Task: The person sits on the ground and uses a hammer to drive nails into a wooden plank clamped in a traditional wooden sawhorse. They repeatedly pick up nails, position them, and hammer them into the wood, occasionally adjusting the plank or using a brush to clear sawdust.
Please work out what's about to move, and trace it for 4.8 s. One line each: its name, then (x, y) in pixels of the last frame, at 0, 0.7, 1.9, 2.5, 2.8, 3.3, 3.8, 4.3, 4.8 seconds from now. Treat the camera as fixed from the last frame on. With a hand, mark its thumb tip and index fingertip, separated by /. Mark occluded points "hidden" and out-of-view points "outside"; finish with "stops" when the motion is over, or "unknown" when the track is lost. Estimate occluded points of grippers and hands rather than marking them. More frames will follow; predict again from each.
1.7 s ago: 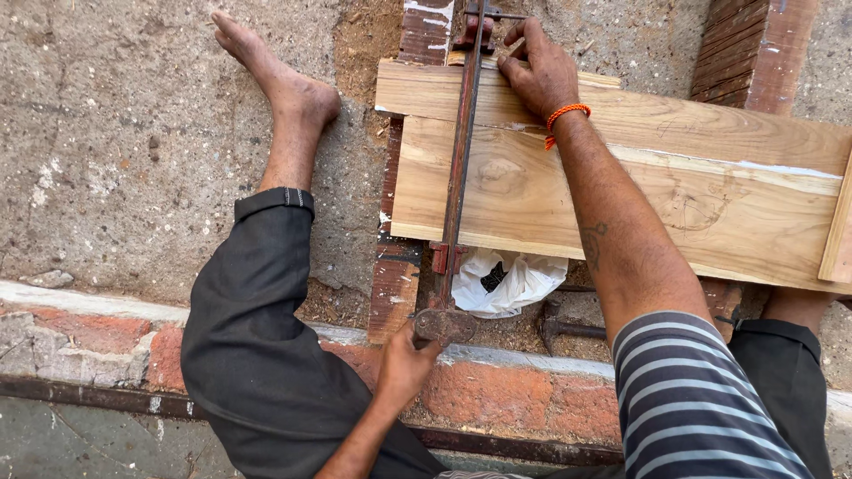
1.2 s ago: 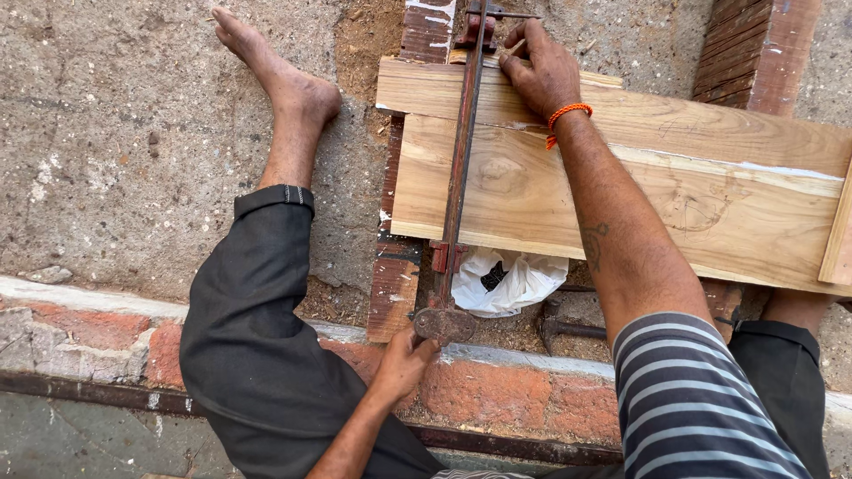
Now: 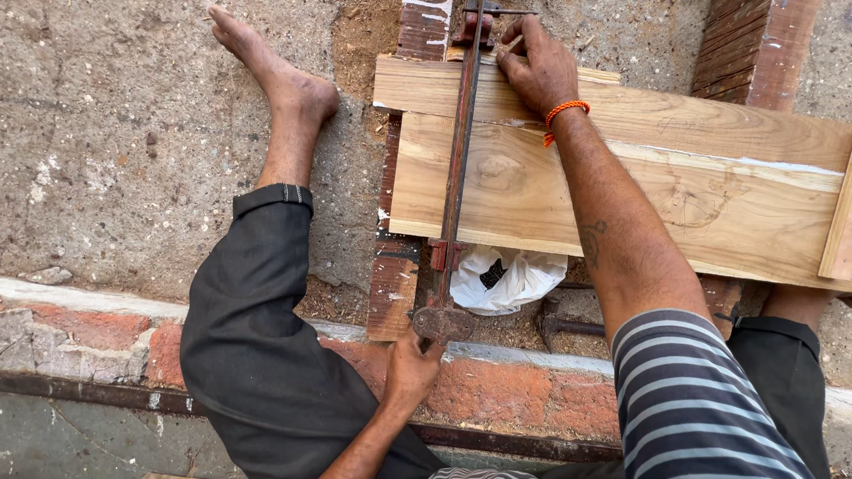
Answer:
thin metal file: hidden hidden hidden hidden hidden hidden hidden (551, 341) (465, 350)
long rusty bar clamp: (457, 170) (441, 172) (459, 147) (464, 167) (451, 142) (429, 149) (441, 156) (439, 192) (456, 197)
left hand: (442, 346)/(440, 339) (431, 300)/(420, 292) (441, 303)/(442, 303) (448, 303)/(447, 301) (442, 304)/(442, 299) (428, 284)/(432, 281) (432, 291)/(424, 288) (388, 272)/(393, 257) (456, 286)/(466, 271)
right hand: (503, 53)/(512, 40) (595, 324)/(602, 325) (484, 191)/(486, 157) (416, 127)/(391, 99) (551, 120)/(534, 82) (554, 227)/(553, 222) (538, 259)/(534, 251) (543, 343)/(545, 334) (459, 359)/(463, 348)

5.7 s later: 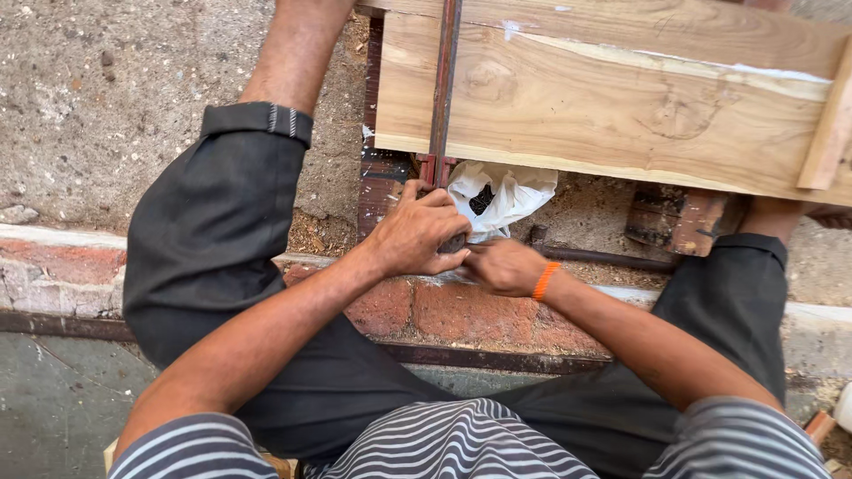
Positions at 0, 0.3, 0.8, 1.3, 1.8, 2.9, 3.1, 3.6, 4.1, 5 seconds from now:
claw hammer: (599, 257) (599, 257) (599, 257) (599, 257) (599, 257) (599, 257) (599, 257) (592, 255) (577, 50) (513, 10)
thin metal file: (474, 247) (483, 256) (499, 273) (411, 327) (401, 285) (432, 279) (446, 278) hidden hidden (442, 267)
long rusty bar clamp: (443, 93) (434, 101) (426, 130) (444, 111) stops
left hand: (464, 256)/(459, 235) (455, 248)/(454, 234) (457, 222)/(458, 216) (408, 318)/(422, 308) (397, 297)/(394, 313) (479, 306)/(494, 301) (524, 334)/(525, 321) (500, 311)/(484, 316) (493, 312)/(479, 318) (526, 280)/(504, 284)
right hand: (470, 275)/(481, 267) (445, 259)/(440, 248) (514, 291)/(514, 271) (422, 317)/(419, 306) (449, 216)/(450, 195) (433, 200)/(421, 187) (502, 210)/(502, 203) (561, 255)/(572, 245) (554, 83)/(590, 36) (523, 37)/outside

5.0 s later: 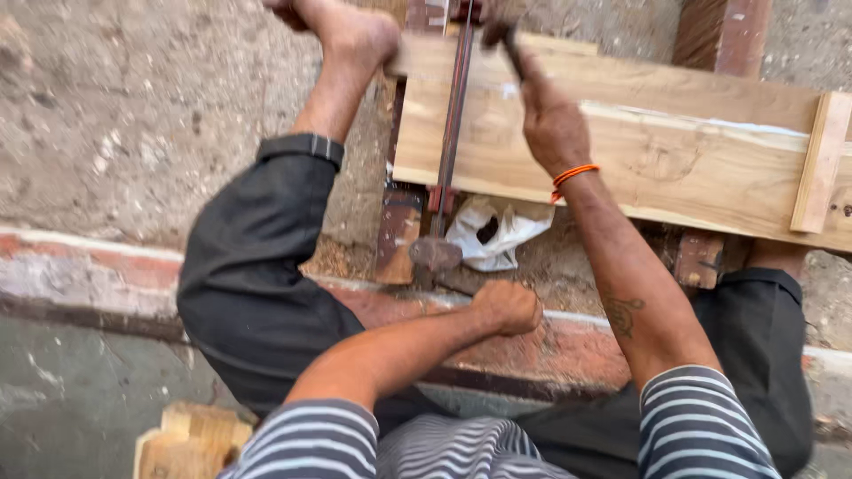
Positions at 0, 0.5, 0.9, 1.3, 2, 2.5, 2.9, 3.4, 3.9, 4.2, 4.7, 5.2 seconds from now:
claw hammer: (519, 64) (595, 4) outside (554, 8) (587, 162) (639, 192) stops
thin metal file: (459, 289) (466, 269) (462, 251) (464, 261) (467, 277) (485, 328) (477, 293) (473, 273) (485, 272) (492, 272) (503, 271) (488, 265)
long rusty bar clamp: (453, 126) (453, 126) (453, 126) (453, 126) (453, 126) (453, 126) (453, 126) (443, 182) (453, 140) (452, 135) (466, 116) (460, 130)
left hand: (539, 305)/(519, 309) (545, 293)/(516, 293) (539, 286)/(512, 281) (536, 285)/(514, 281) (533, 287)/(527, 286) (545, 439)/(538, 427) (380, 264)/(384, 256) (471, 241)/(460, 231) (457, 213)/(444, 232) (448, 223)/(434, 243) (469, 214)/(452, 217) (460, 311)/(464, 277)
right hand: (529, 85)/(532, 48) (587, 45)/(608, 1) (558, 44)/outside (566, 40)/outside (598, 185)/(599, 160) (487, 337)/(472, 327) (491, 304)/(485, 291) (471, 283)/(473, 277) (455, 283)/(446, 261) (450, 287)/(429, 263) (510, 284)/(504, 270) (481, 266)/(484, 261)

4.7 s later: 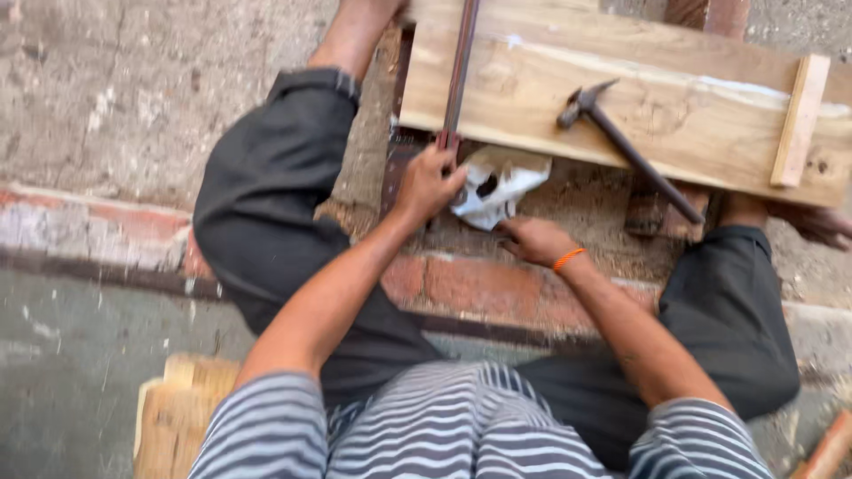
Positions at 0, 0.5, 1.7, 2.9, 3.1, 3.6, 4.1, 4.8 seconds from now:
thin metal file: (498, 233) (489, 209) hidden (476, 250) (472, 249) (464, 253) (456, 250) (453, 246)
long rusty bar clamp: (459, 73) (453, 94) stops
left hand: (465, 169)/(448, 173) (460, 254)/(463, 222) (428, 238)/(414, 241) (543, 293)/(540, 282) (542, 291)/(533, 285) (534, 293)/(526, 289) (524, 292)/(517, 286) (532, 282)/(522, 278)
right hand: (506, 246)/(499, 233) (480, 212)/(482, 209) (437, 154)/(432, 151) (483, 71)/(492, 32) (481, 68)/(487, 29) (589, 66)/(596, 42) (729, 59)/(728, 46) (793, 64)/(809, 50)

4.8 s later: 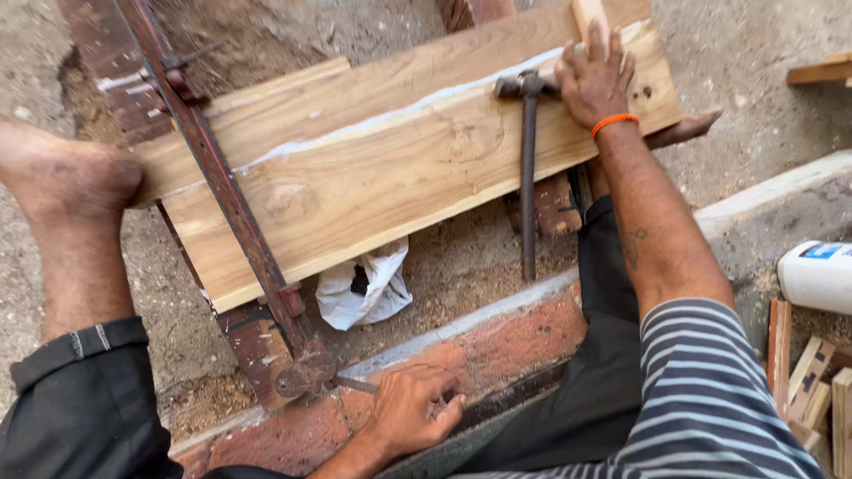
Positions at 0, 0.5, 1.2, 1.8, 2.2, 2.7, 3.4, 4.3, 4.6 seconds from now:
claw hammer: (527, 170) (483, 215) (318, 446) outside outside (76, 473) (142, 414) (381, 169) (335, 149)
thin metal file: (366, 387) (364, 393) (359, 405) (359, 405) (359, 405) (359, 405) (359, 405) hidden hidden
left hand: (456, 394)/(446, 388) (496, 238)/(491, 240) (423, 403)/(424, 403) (148, 454)/(164, 444) (188, 437)/(199, 433) (220, 445)/(231, 439) (230, 423)/(237, 423) (458, 376)/(439, 366) (456, 351)/(440, 358)
right hand: (559, 69)/(564, 48) (501, 101)/(496, 84) (379, 158)/(369, 125) (268, 186)/(243, 155) (231, 223)/(246, 183) (217, 232)/(259, 206) (312, 176)/(286, 147) (399, 227)/(393, 222) (353, 218)/(341, 202)

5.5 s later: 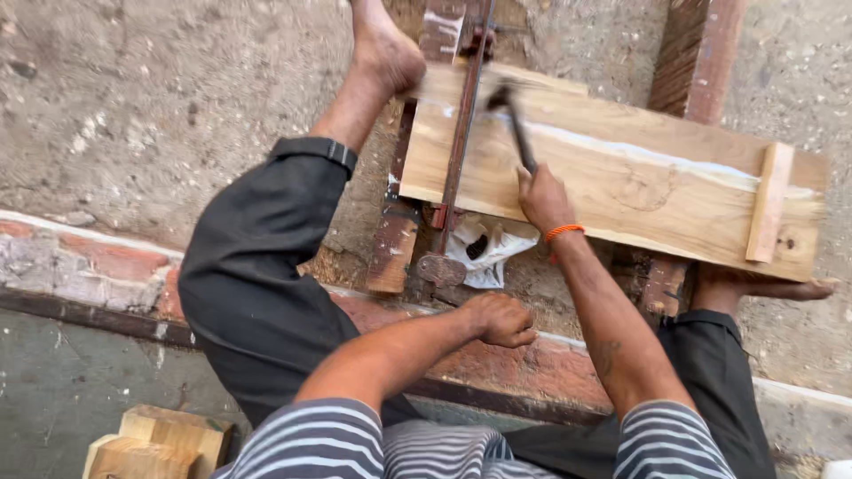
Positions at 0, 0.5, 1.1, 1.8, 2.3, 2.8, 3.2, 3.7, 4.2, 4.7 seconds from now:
claw hammer: (522, 144) (670, 119) (577, 185) (586, 216) stops
thin metal file: (453, 302) (449, 298) (445, 293) hidden hidden hidden (547, 315) (547, 315) (547, 315) hidden
wood strip with dark patches: hidden hidden hidden hidden hidden outside outside outside (656, 358) (454, 87)
left hand: (534, 334)/(512, 333) (529, 331)/(506, 325) (523, 328)/(495, 316) (528, 307)/(505, 291) (505, 324)/(493, 299) (555, 342)/(537, 328) (470, 326)/(461, 310) (441, 311)/(434, 298) (498, 335)/(499, 323) (455, 234)/(456, 222)
right hand: (539, 165)/(542, 153) (582, 149)/(577, 152) (578, 201)/(583, 188) (542, 238)/(539, 228) (582, 316)/(585, 312) outside outside outside outside (445, 104)/(466, 86)

